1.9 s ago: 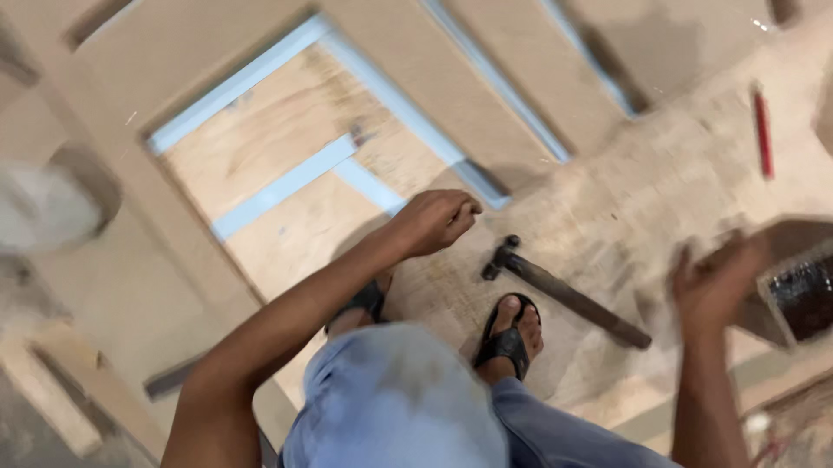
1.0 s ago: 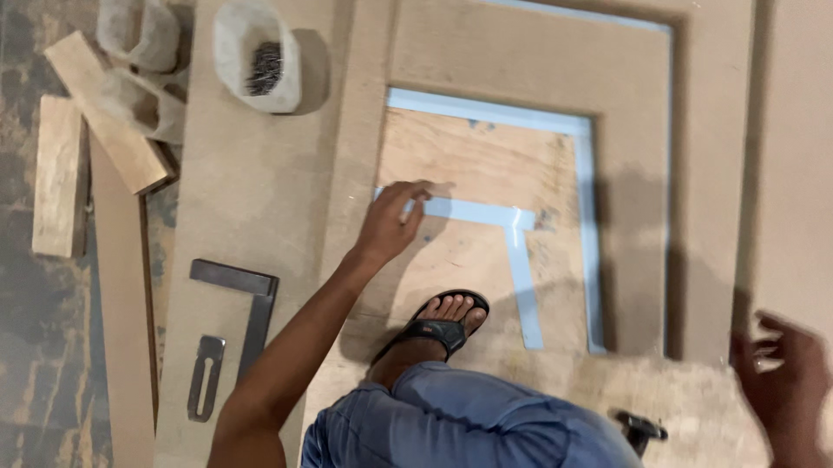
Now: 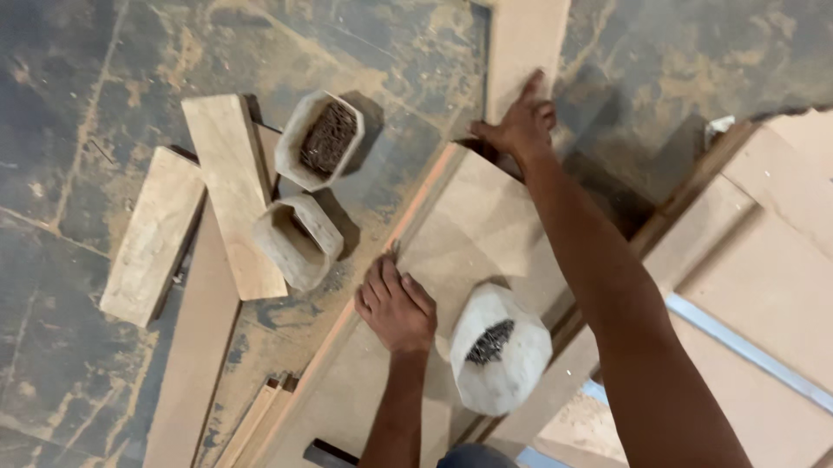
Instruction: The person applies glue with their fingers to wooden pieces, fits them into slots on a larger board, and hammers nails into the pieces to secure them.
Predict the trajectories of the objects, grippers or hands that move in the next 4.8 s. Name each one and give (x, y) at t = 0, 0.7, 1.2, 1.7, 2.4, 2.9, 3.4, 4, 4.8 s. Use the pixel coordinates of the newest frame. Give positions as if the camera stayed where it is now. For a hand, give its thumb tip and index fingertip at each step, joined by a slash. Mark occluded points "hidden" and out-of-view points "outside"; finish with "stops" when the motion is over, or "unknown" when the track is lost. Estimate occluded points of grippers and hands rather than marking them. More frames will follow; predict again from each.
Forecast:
angled wooden piece with green strips: (523, 52) (573, 12) outside (809, 355) outside outside outside outside outside
left hand: (405, 274)/(387, 252) (403, 272)/(385, 249) (403, 274)/(387, 252) (400, 270)/(386, 249) (372, 253)/(369, 229) outside outside outside outside
right hand: (478, 128)/(547, 73) (586, 38)/(576, 32) outside unknown

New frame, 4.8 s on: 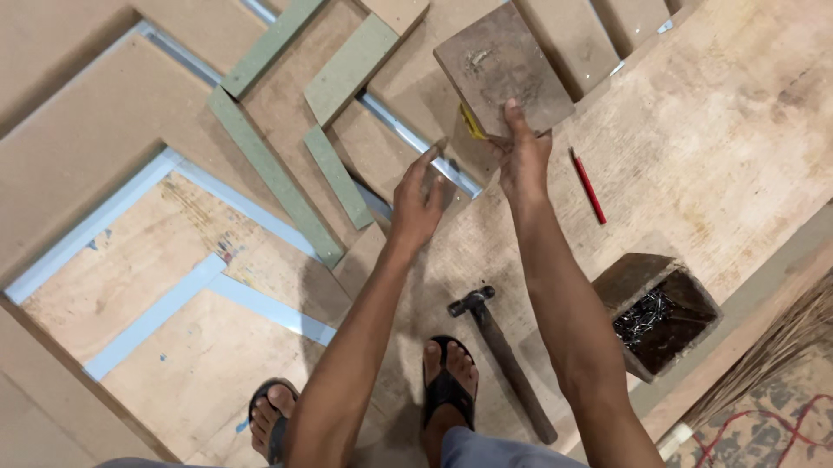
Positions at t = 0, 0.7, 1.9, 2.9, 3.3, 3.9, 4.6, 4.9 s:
yellow glue container: (474, 122) (498, 100) (487, 107) (501, 100) stops
brown wooden block lid: (502, 72) (541, 78) hidden (682, 161) stops
left hand: (440, 178)/(435, 145) (453, 124)/(460, 116) (259, 216)/(242, 199) (288, 207)/(261, 189) (259, 226)/(234, 205) stops
right hand: (513, 107)/(536, 105) (545, 83)/(556, 62) (487, 134)/(503, 111) (480, 133)/(510, 104) (501, 150)/(511, 120) (263, 116)/(229, 95) (286, 168)/(257, 149) (303, 214)/(282, 187)

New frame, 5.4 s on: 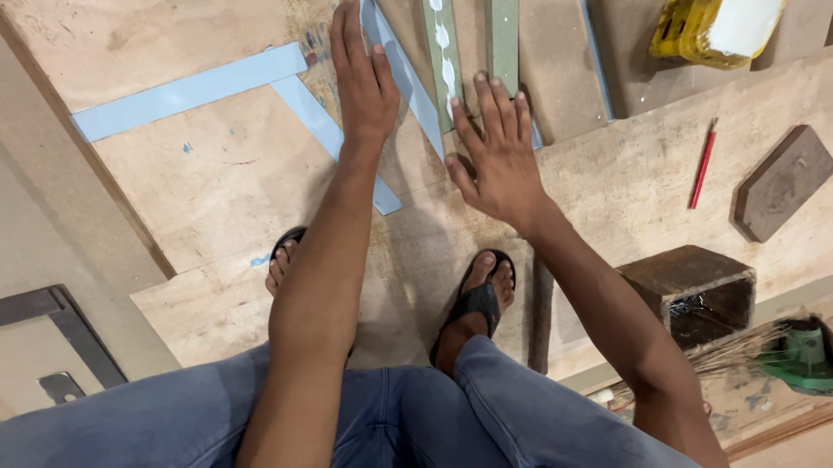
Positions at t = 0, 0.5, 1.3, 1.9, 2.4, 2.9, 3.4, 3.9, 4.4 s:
left hand: (373, 43)/(355, 2) (372, 44)/(349, 10) (380, 48)/(367, 3) (385, 51)/outside (388, 44)/outside (386, 52)/(365, 7) stops
right hand: (451, 156)/(458, 101) (488, 224)/(469, 178) (682, 62)/(727, 37) outside outside outside outside outside outside

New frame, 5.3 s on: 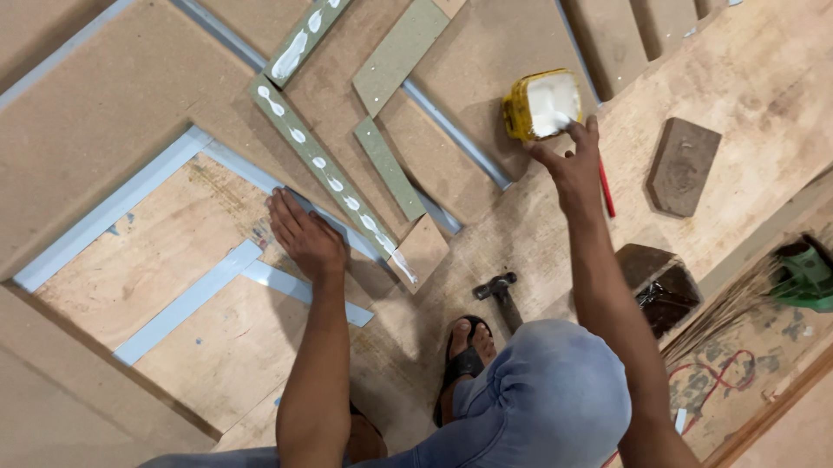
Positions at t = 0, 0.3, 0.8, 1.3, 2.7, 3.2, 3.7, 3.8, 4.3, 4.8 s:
right hand: (530, 145)/(561, 115) (519, 160)/(542, 135) (528, 107)/(592, 68) outside (448, 5)/outside (482, 27)/outside (488, 21)/outside (497, 33)/outside (565, 60)/(558, 16) (523, 134)/(551, 100)

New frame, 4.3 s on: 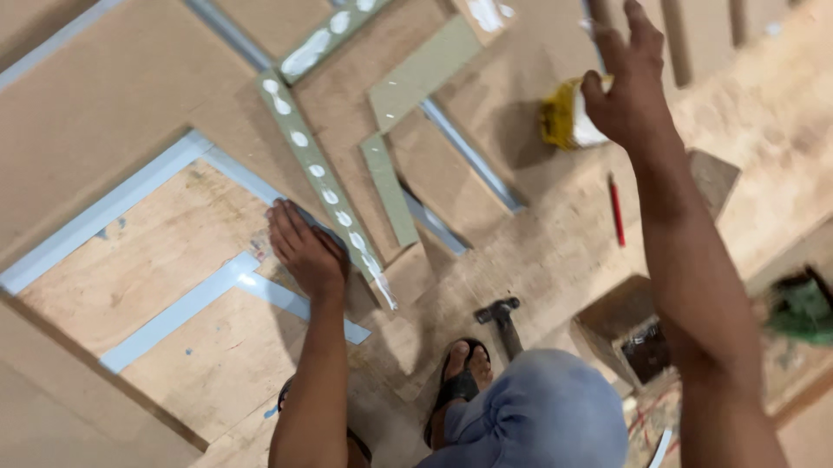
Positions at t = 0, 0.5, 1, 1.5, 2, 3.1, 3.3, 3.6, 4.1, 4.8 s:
right hand: (591, 87)/(589, 40) (539, 159)/(571, 125) (544, 179)/(573, 146) (458, 66)/(468, 19) (409, 113)/(403, 58) (440, 120)/(445, 62) (426, 136)/(420, 80) (434, 148)/(393, 123) (485, 91)/(480, 35) (602, 151)/(631, 115)

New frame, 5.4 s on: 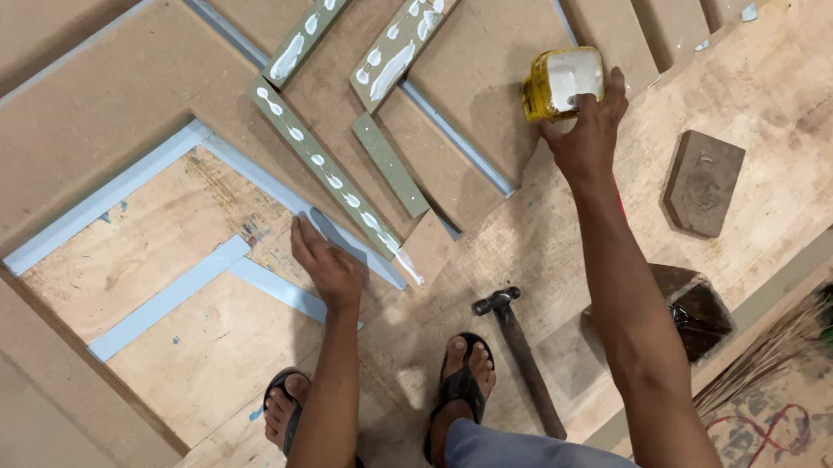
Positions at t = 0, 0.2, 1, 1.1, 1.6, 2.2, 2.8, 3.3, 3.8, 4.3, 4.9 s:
yellow glue container: (564, 83) (564, 83) (564, 83) (564, 83) (564, 83) (564, 83) (564, 83) (564, 83) (564, 83) (450, 193) (404, 189)
left hand: (328, 255)/(303, 220) (328, 252)/(306, 218) (335, 251)/(309, 216) (335, 250)/(309, 216) (338, 250)/(310, 216) (335, 249)/(309, 218) (334, 249)/(311, 217) (337, 249)/(313, 216) (324, 243)/(299, 215) (468, 249)/(418, 155) (432, 229)/(347, 179)
right hand: (540, 130)/(573, 108) (543, 122)/(562, 109) (385, 161)/(378, 123) (379, 160)/(371, 122) (406, 202)/(398, 165) (442, 253)/(437, 211) (464, 278)/(456, 232) (543, 161)/(570, 120) (528, 106)/(621, 77) (473, 254)/(530, 145) (458, 285)/(460, 236)

